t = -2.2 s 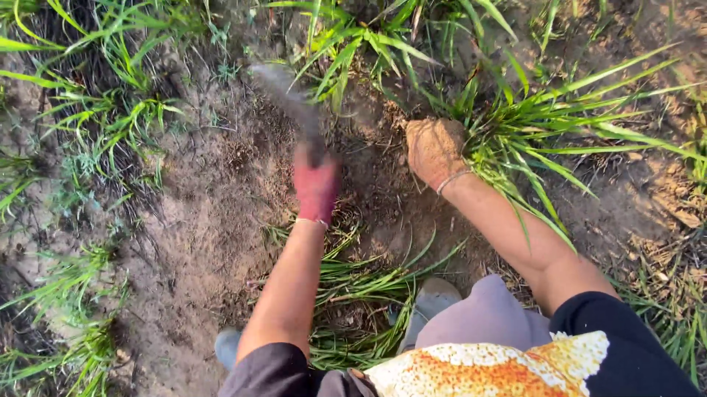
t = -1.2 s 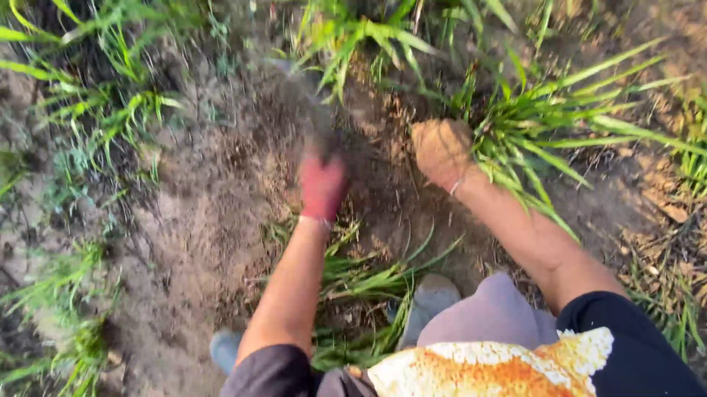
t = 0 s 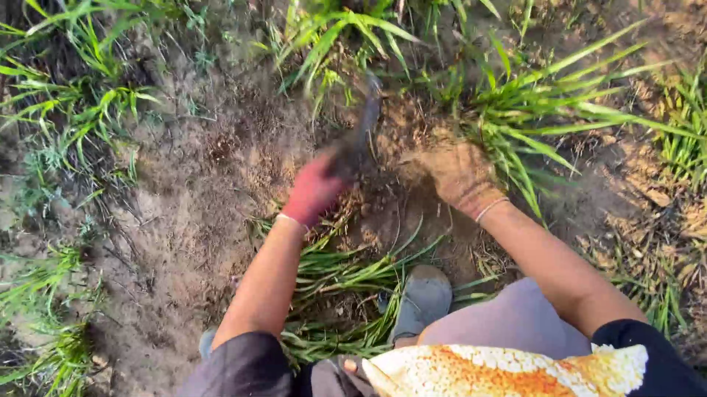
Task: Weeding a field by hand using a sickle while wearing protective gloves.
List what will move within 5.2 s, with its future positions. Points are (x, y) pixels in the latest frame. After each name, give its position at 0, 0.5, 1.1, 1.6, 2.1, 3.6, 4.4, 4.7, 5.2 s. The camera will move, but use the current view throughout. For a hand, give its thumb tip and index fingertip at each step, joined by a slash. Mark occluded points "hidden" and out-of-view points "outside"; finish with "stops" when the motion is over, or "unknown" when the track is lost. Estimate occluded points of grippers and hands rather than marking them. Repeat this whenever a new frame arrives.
curved metal sickle: (363, 127) (380, 93) (401, 132) (373, 180) (380, 119) (383, 36) (425, 44) (432, 100) (405, 43)
bunch of long green weeds: (503, 110) (503, 110) (503, 110) (499, 112) (520, 110) (521, 118) (537, 137) (541, 147) (558, 157)
left hand: (351, 176)/(346, 144) (361, 138)/(345, 105) (375, 155)/(379, 131) (363, 202)/(362, 172) (361, 164)/(354, 134) (374, 101)/(361, 61) (400, 114)/(403, 86) (395, 143)/(408, 112) (415, 123)/(409, 86)
right hand: (444, 164)/(418, 153) (439, 217)/(438, 213) (412, 226)/(411, 222) (401, 161)/(403, 159) (444, 140)/(443, 136) (465, 123)/(469, 119) (473, 151)/(468, 145) (484, 155)/(483, 154) (493, 164)/(489, 157)

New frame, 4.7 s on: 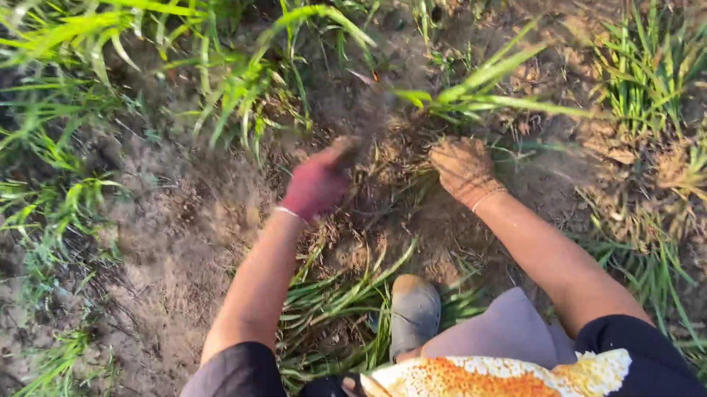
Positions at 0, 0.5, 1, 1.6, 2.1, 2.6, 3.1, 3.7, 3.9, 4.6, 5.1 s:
curved metal sickle: (368, 121) (320, 79) (382, 107) (399, 138) (351, 86) (401, 114) (383, 136) (402, 114) (403, 98) (421, 117) (453, 169)
bunch of long green weeds: (486, 141) (498, 149) (500, 151) (498, 148) (495, 160) (498, 165) (499, 175) (503, 170) (515, 190) (491, 252) (491, 260)
left hand: (343, 170)/(349, 138) (353, 149)/(338, 116) (367, 160)/(362, 127) (379, 181)/(381, 152) (365, 137)/(355, 117) (376, 160)/(379, 134) (365, 154)/(365, 136) (384, 179)/(381, 159) (382, 173)/(389, 157) (393, 184)/(402, 156) (421, 194)/(423, 167)
right hand: (441, 157)/(441, 156) (450, 166)/(444, 159) (446, 162)/(438, 155) (445, 166)/(445, 151) (439, 147)/(445, 150) (440, 153)/(445, 155) (447, 162)/(451, 163) (456, 166)/(457, 163) (472, 192)/(471, 186) (480, 263)/(481, 241) (448, 223)/(454, 215)

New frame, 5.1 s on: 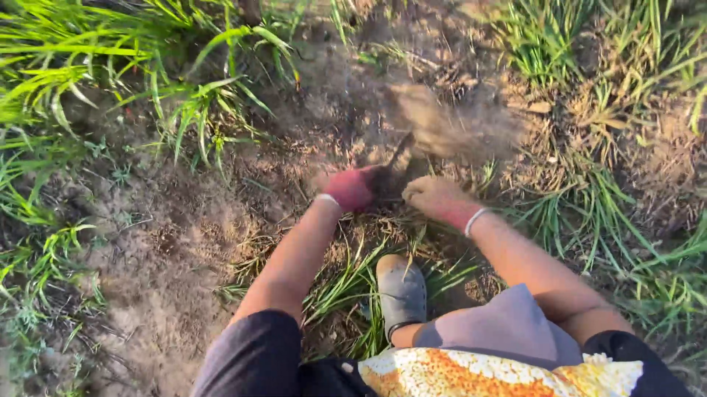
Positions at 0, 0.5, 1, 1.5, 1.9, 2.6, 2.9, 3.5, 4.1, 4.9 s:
curved metal sickle: (398, 154) (396, 133) (440, 42) (399, 70) (410, 90) (432, 57) (432, 57) (438, 16) (403, 27) outside
left hand: (376, 182)/(373, 159) (361, 204)/(344, 181) (325, 233)/(315, 220) (323, 182)/(311, 171) (324, 131)/(308, 116) (291, 99)/(265, 90) (287, 95)/(260, 84) (285, 95)/(258, 85) (286, 91)/(256, 80) (287, 95)/(259, 86)
right hand: (404, 200)/(410, 194) (425, 173)/(430, 165) (438, 89)/(437, 97) (431, 107)/(434, 91) (422, 116)/(417, 107) (401, 102)/(401, 105) (405, 103)/(398, 102) (402, 68)/(409, 58) (381, 79)/(382, 64) (378, 56)/(381, 47)

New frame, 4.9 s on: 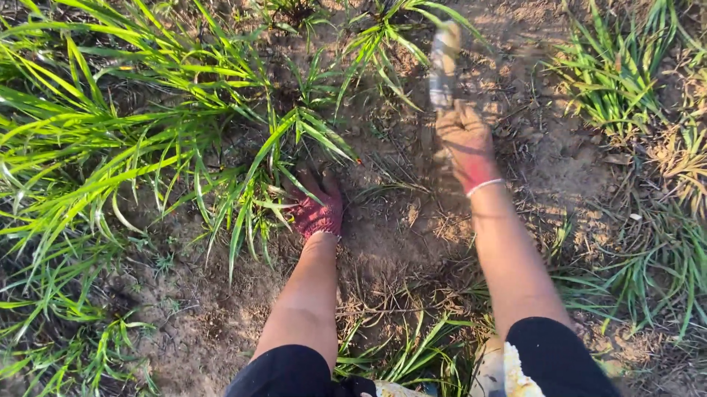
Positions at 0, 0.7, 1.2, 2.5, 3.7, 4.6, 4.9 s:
curved metal sickle: (443, 68) (391, 116) (406, 110) (395, 125) (423, 103) (396, 127) (395, 111)
right hand: (429, 135)/(432, 125) (422, 151)/(417, 134) (417, 151)/(415, 134) (403, 158)/(400, 148) (414, 155)/(413, 145) (415, 138)/(414, 127) (417, 140)/(414, 129)

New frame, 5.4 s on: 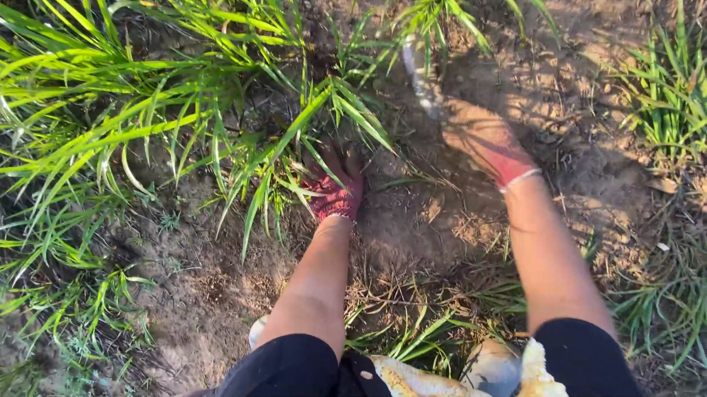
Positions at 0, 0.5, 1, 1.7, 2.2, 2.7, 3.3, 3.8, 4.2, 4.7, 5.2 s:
curved metal sickle: (421, 83) (460, 155) (442, 201) (504, 176) (434, 213) (157, 236) (228, 245) (186, 217) (148, 232) (232, 251) (182, 255)
left hand: (353, 158)/(323, 142) (363, 173)/(334, 153) (404, 223)/(404, 200) (470, 195)/(464, 171) (403, 238)/(404, 210) (183, 282)/(181, 267) (223, 285)/(212, 259) (204, 272)/(195, 252) (193, 285)/(191, 273) (223, 299)/(215, 280) (187, 295)/(177, 283)
right hand: (446, 144)/(442, 123) (452, 228)/(465, 187) (453, 216)/(444, 211) (489, 247)/(536, 242) (481, 243)/(533, 236) (429, 233)/(461, 209) (378, 231)/(393, 209) (386, 247)/(414, 223) (355, 261)/(378, 229) (279, 282)/(286, 246) (300, 278)/(297, 236)

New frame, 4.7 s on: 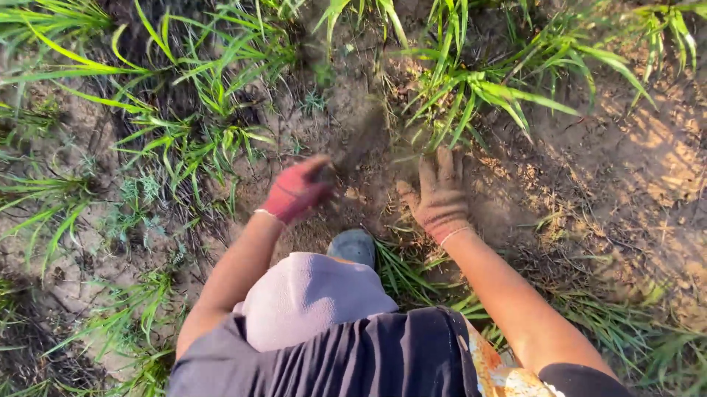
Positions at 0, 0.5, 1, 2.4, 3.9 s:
curved metal sickle: (359, 143) (303, 128) (330, 118) (354, 127) (369, 93)
left hand: (330, 185)/(328, 164) (294, 167)/(282, 153) (317, 179)/(310, 156) (323, 136)/(313, 112) (346, 145)/(340, 120)
right hand: (401, 188)/(424, 157) (405, 197)/(422, 157) (414, 191)/(427, 156) (403, 192)/(423, 160) (419, 71)/(429, 58)

